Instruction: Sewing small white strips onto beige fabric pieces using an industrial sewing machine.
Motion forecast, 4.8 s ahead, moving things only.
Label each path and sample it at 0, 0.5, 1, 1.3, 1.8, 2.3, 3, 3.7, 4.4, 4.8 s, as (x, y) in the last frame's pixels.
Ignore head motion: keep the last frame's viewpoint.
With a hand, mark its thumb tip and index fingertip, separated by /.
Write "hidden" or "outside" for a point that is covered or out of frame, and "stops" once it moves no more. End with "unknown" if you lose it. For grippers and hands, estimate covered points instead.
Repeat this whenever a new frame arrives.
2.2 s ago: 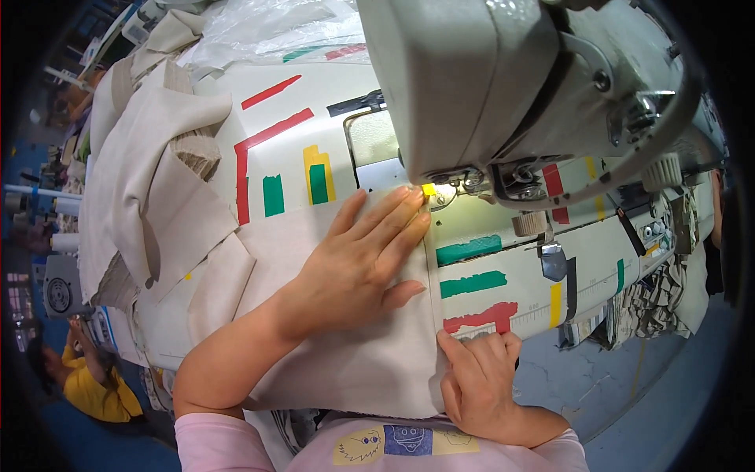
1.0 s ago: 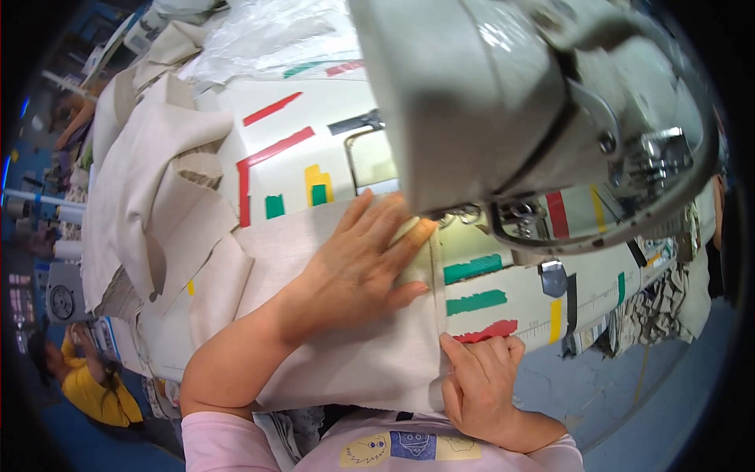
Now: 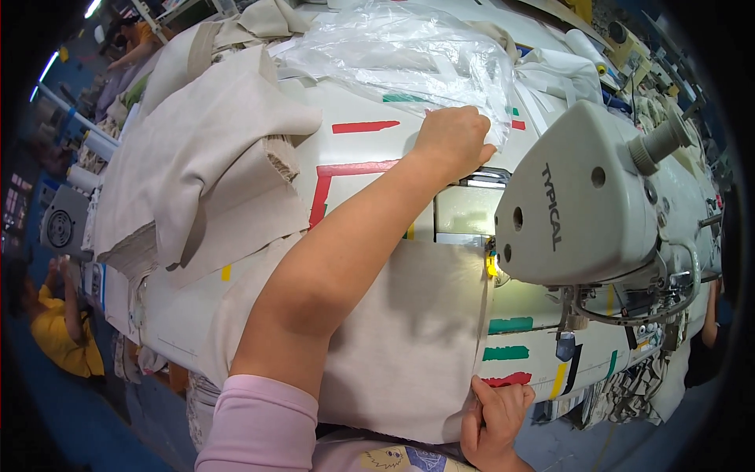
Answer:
white strip: hidden (462, 111) (429, 351) (438, 373) (462, 369) (456, 364) (464, 363) (467, 358) (465, 355) (466, 350)
white strip: hidden (473, 119) (359, 214) stops
white strip: hidden (485, 128) (383, 210) stops
left hand: (492, 149)/(475, 139) (459, 102)/(454, 104) (417, 439)/(428, 428) (420, 356)/(447, 333) (454, 347)/(477, 331) (446, 340)/(460, 323) (462, 329)/(462, 318) (460, 321)/(467, 314) (447, 327)/(478, 298) (447, 324)/(476, 290)
right hand: (472, 409)/(475, 377) (471, 411)/(474, 380) (440, 407)/(437, 385) (440, 419)/(446, 401) (460, 409)/(482, 385) (458, 410)/(466, 404) (452, 434)/(460, 420) (448, 437)/(452, 419) (451, 439)/(453, 420) (458, 435)/(460, 416)

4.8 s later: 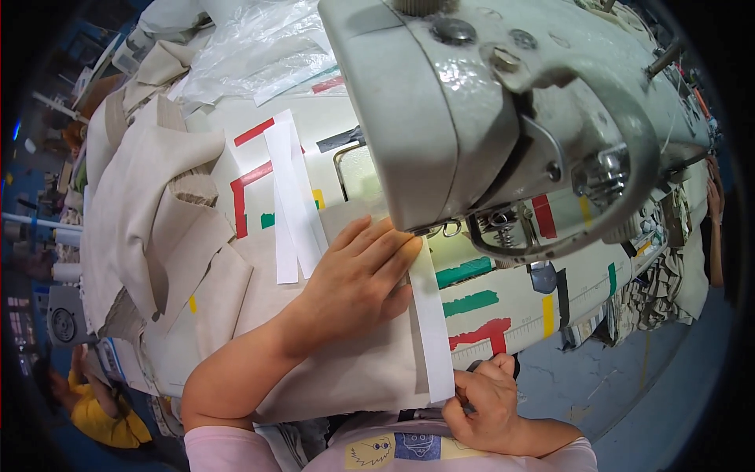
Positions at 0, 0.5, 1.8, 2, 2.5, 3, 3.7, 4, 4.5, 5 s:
white strip: (431, 309) (430, 305) (431, 300) (430, 300) (425, 295) (425, 295) (422, 288) stops
white strip: (284, 209) (284, 209) (284, 209) (284, 209) (285, 161) (251, 158) stops
white strip: (298, 196) (298, 196) (298, 196) (298, 196) (295, 155) (297, 168) stops
left hand: (401, 288)/(416, 245) (400, 284)/(412, 244) (395, 282)/(409, 243) (397, 287)/(412, 245) (308, 207)/(306, 169) (403, 353)/(432, 312) (419, 364)/(435, 350) (426, 371)/(439, 351) (421, 375)/(447, 358) (411, 348)/(432, 309)
right hand: (457, 398)/(448, 379) (457, 393)/(452, 373) (459, 392)/(450, 377) (460, 392)/(453, 377) (456, 385)/(454, 369) (455, 383)/(459, 383) (452, 389)/(450, 392) (449, 389)/(449, 391) (457, 377)/(450, 364) (459, 383)/(452, 375)

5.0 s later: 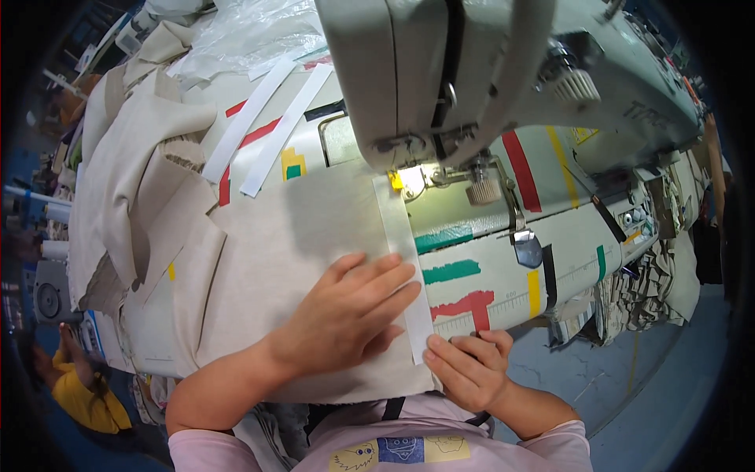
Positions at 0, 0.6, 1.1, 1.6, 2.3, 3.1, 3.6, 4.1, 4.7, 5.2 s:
beige fabric piece: (307, 277) (304, 295) (251, 253) (228, 232) (219, 210) (275, 229) (296, 247) (293, 301) (332, 337) (337, 334)
white strip: (403, 262) (401, 257) hidden hidden hidden (357, 168) (357, 168) (349, 227) (348, 268) (289, 264)
white strip: (244, 119) (244, 119) (244, 119) (244, 119) (244, 119) (244, 119) (273, 48) (245, 112) stops
white strip: (283, 129) (283, 129) (283, 129) (283, 129) (283, 129) (283, 129) (287, 33) (299, 54) stops
left hand: (389, 324)/(412, 282) (362, 262)/(381, 231) (371, 286)/(396, 245) (359, 287)/(379, 254) (363, 231)/(380, 203) (327, 275)/(322, 225) (272, 64)/(273, 43) (312, 264)/(290, 211) (368, 280)/(356, 254) (334, 259)/(316, 259)
right hand: (440, 367)/(433, 356) (427, 304)/(421, 279) (423, 287)/(416, 261) (419, 261)/(401, 229) (448, 216)/(385, 225) (431, 289)/(424, 268) (435, 298)/(431, 274) (409, 338)/(415, 305) (424, 334)/(418, 314) (414, 391)/(407, 391)

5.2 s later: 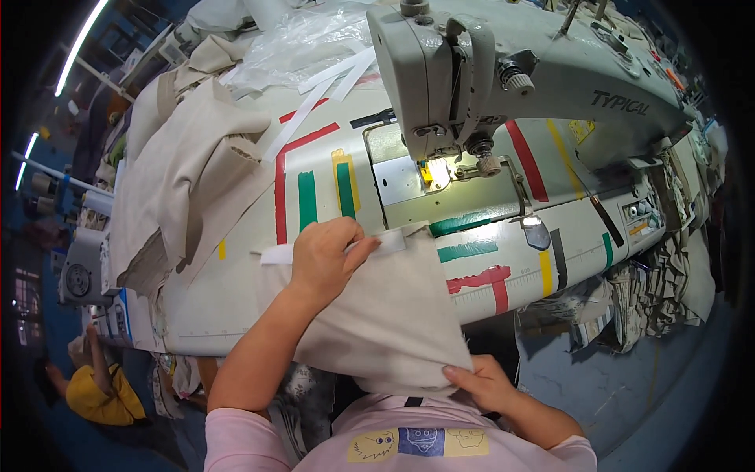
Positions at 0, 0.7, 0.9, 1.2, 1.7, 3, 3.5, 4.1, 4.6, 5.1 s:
beige fabric piece: (372, 313) (387, 303) (387, 298) (390, 294) (392, 292) (372, 297) (365, 301) (371, 291) (367, 290) (362, 292)
white strip: (333, 249) (354, 254) (389, 252) (397, 252) (308, 259) (308, 259) (297, 263) (326, 247) (340, 238) (340, 225)
left hand: (373, 244)/(357, 243) (415, 230)/(408, 236) (414, 226)/(406, 241) (427, 230)/(413, 248) (422, 233)/(418, 232) (413, 224)/(414, 225) (409, 225)/(409, 231) (414, 210)/(411, 207) (412, 257)/(425, 223) (417, 272)/(431, 227)
right hand: (440, 372)/(433, 375) (445, 236)/(433, 230) (449, 239)/(436, 235) (452, 239)/(439, 234) (440, 227)/(452, 219) (429, 235)/(437, 225) (426, 237)/(424, 227) (450, 316)/(453, 288) (456, 331)/(458, 310) (454, 334)/(452, 310)

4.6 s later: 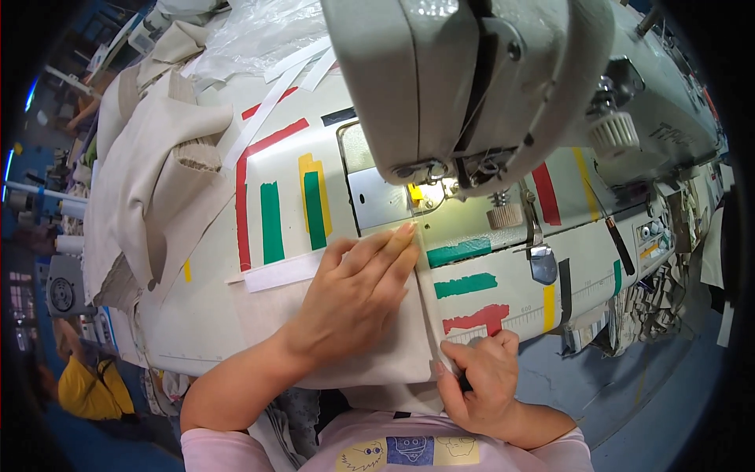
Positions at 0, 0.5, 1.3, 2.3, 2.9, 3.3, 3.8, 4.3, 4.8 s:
beige fabric piece: (342, 324) (337, 327) (340, 313) (345, 306) (347, 304) (345, 303) (346, 305) (348, 297) (351, 297)
white strip: (309, 267) (308, 259) (309, 235) (308, 228) (307, 219) (306, 217) (308, 213) (311, 212) (311, 221)
left hand: (395, 284)/(411, 245) (401, 300)/(419, 250) (408, 277)/(406, 242) (402, 277)/(409, 237) (399, 266)/(404, 236) (396, 264)/(404, 232) (401, 259)/(411, 221) (403, 252)/(420, 209) (405, 269)/(426, 222)
right hand: (443, 367)/(446, 350) (440, 372)/(438, 351) (445, 338)/(442, 323) (455, 335)/(453, 316) (456, 324)/(453, 300) (455, 322)/(450, 297) (453, 312)/(454, 285) (491, 187)/(498, 181) (493, 187)/(500, 177)

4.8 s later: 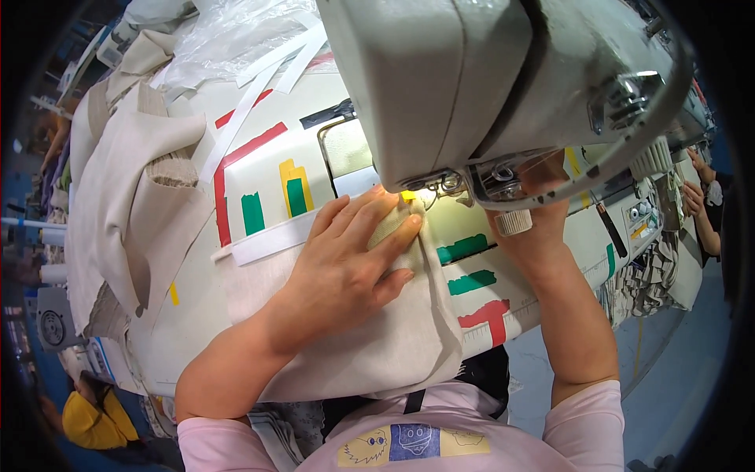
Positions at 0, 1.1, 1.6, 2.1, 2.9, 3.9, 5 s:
beige fabric piece: (348, 307) (345, 309) (337, 312) (356, 291) (353, 307) (401, 308) (358, 313)
white strip: (300, 231) (299, 234) (291, 222) (306, 205) stops
metal swing-arm seam guide: (540, 256) (540, 256) (540, 256) (536, 249) (456, 261) (464, 245) (448, 191)
left hand: (400, 272)/(419, 222) (397, 283)/(415, 230) (389, 263)/(406, 215) (493, 235)/(516, 218) (375, 274)/(392, 241) (431, 240)/(430, 230) (351, 354)/(331, 313)
right hand: (486, 183)/(495, 173) (482, 193)/(490, 162) (452, 229)/(460, 188) (447, 346)/(459, 329) (454, 331)/(464, 327) (504, 331)/(510, 321) (469, 402)/(483, 398)

